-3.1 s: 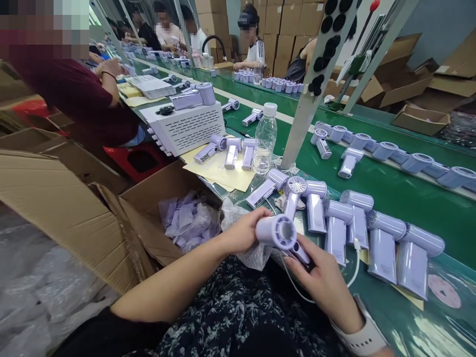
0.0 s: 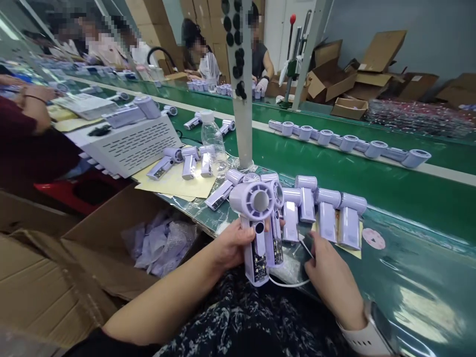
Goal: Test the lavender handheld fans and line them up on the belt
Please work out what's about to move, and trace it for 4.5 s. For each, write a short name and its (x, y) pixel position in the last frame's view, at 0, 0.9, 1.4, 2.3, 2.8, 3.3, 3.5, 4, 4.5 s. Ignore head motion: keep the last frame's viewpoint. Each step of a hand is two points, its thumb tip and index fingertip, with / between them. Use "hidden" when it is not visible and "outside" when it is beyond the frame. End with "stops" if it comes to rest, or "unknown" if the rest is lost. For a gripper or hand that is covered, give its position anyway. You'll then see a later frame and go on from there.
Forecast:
lavender handheld fan: (254, 226) (245, 213) (245, 214) (241, 220) (244, 232) (268, 214) (275, 209) (277, 227) (275, 225)
lavender handheld fan: (274, 220) (264, 209) (273, 209) (268, 206) (271, 213) (329, 244) (343, 242) (321, 246) (318, 247)
white charging cable: (286, 285) (258, 293) (254, 292) (266, 314) (266, 305) (282, 284) stops
left hand: (252, 228)/(268, 231) (232, 206)/(257, 218) (222, 200)/(262, 215) (215, 201)/(256, 218) (215, 227)/(265, 232) unknown
right hand: (317, 259)/(306, 236) (284, 270)/(292, 275) (267, 268)/(266, 293) (274, 274)/(264, 291) (283, 260)/(275, 283) (307, 270)/(303, 246) (331, 258)/(321, 242) (312, 265)/(307, 238) (313, 262)/(304, 242)

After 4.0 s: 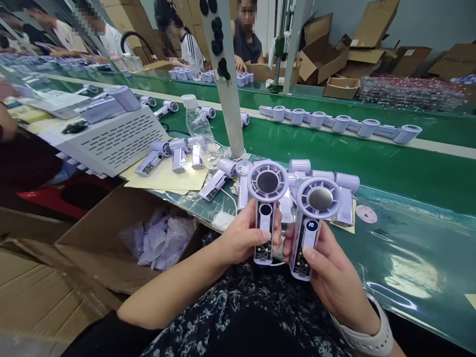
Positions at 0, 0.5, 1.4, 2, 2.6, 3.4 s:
lavender handheld fan: (266, 208) (265, 206) (268, 212) (267, 209) (279, 222) (280, 226)
lavender handheld fan: (311, 223) (305, 224) (306, 225) (312, 224) (315, 233) (340, 245)
left hand: (276, 236)/(277, 213) (276, 232)/(272, 213) (279, 226)/(275, 216) (280, 222)/(274, 210) (273, 221)/(274, 210) (278, 233)/(290, 219)
right hand: (304, 244)/(299, 219) (305, 240)/(297, 223) (307, 232)/(293, 224) (316, 229)/(301, 225) (328, 225)/(310, 224) (352, 231)/(333, 237)

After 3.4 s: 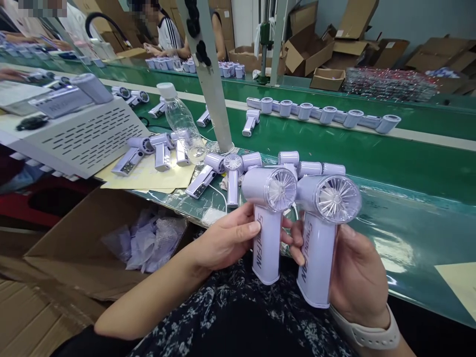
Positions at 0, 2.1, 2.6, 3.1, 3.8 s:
lavender handheld fan: (268, 218) (117, 169) (334, 273) (324, 262) (312, 247)
lavender handheld fan: (324, 233) hidden (306, 209) (354, 211) (427, 213)
left hand: (266, 225)/(278, 211) (38, 106)/(140, 112) (282, 203)/(278, 174) (222, 185)/(224, 185) (201, 153)/(192, 161)

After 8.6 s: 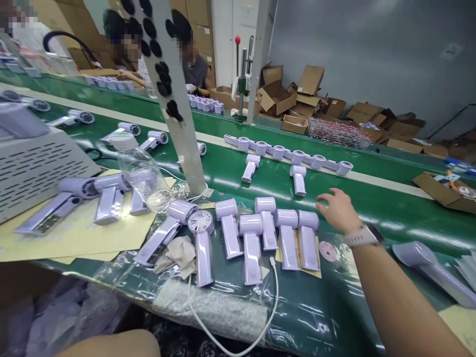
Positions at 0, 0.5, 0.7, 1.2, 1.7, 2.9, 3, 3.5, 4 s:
lavender handheld fan: (299, 178) (261, 169) (264, 168) (236, 258) (258, 343) (185, 307) (186, 312) (188, 350) hidden
lavender handheld fan: (251, 167) (251, 167) (248, 170) (214, 297) hidden hidden hidden hidden hidden
white charging cable: (237, 354) (237, 354) (237, 354) (237, 354) (243, 355) outside outside outside outside
right hand: (317, 203)/(318, 200) (251, 176)/(255, 172) (254, 178)/(259, 175) (264, 276)/(263, 246) (273, 265)/(272, 270) (229, 341)/outside (231, 338)/outside (242, 332)/outside (279, 323)/(270, 277)

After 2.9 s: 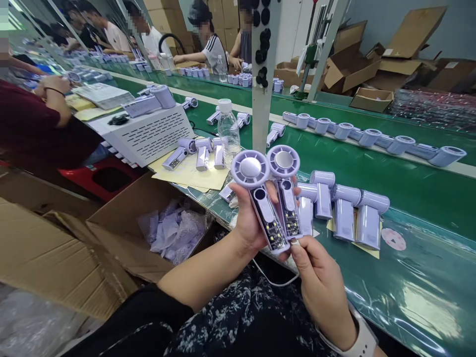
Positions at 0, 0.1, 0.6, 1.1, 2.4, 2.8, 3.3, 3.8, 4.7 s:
lavender handheld fan: (286, 188) (289, 189) (303, 193) (353, 210) (351, 239) (354, 248) (351, 241) (351, 242) (356, 256)
lavender handheld fan: (260, 198) (262, 199) (279, 211) hidden (309, 218) (300, 218) (306, 216) (304, 217) (320, 230)
white charging cable: (277, 284) (278, 287) (283, 289) (301, 279) stops
left hand: (232, 174)/(274, 202) (234, 181)/(275, 207) (241, 210)/(289, 218) unknown
right hand: (292, 244)/(288, 265) (293, 243)/(290, 271) (302, 242)/(295, 267) (338, 243)/(330, 216) (340, 257)/(326, 236) (345, 252)/(328, 241) (342, 248)/(324, 239) (348, 242)/(332, 236) (360, 239)/(341, 247)

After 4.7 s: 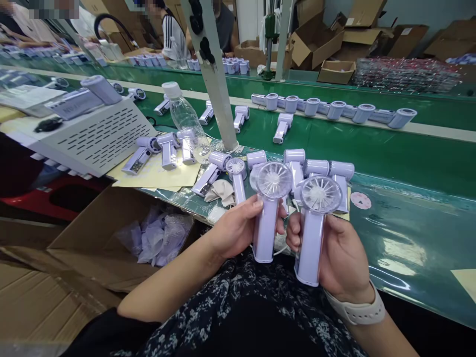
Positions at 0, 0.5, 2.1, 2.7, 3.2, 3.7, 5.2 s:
lavender handheld fan: (314, 224) (321, 218) hidden hidden hidden hidden hidden
lavender handheld fan: (269, 206) (282, 211) (206, 207) (248, 228) (258, 251) (264, 260) (270, 205)
left hand: (265, 199)/(281, 207) (279, 222)/(276, 203) (190, 140)/(191, 126) (246, 191)/(247, 173) (252, 182)/(258, 198) (264, 202)/(261, 206) (149, 172)/(151, 173)
right hand: (322, 207)/(304, 219) (328, 205)/(320, 190) unknown

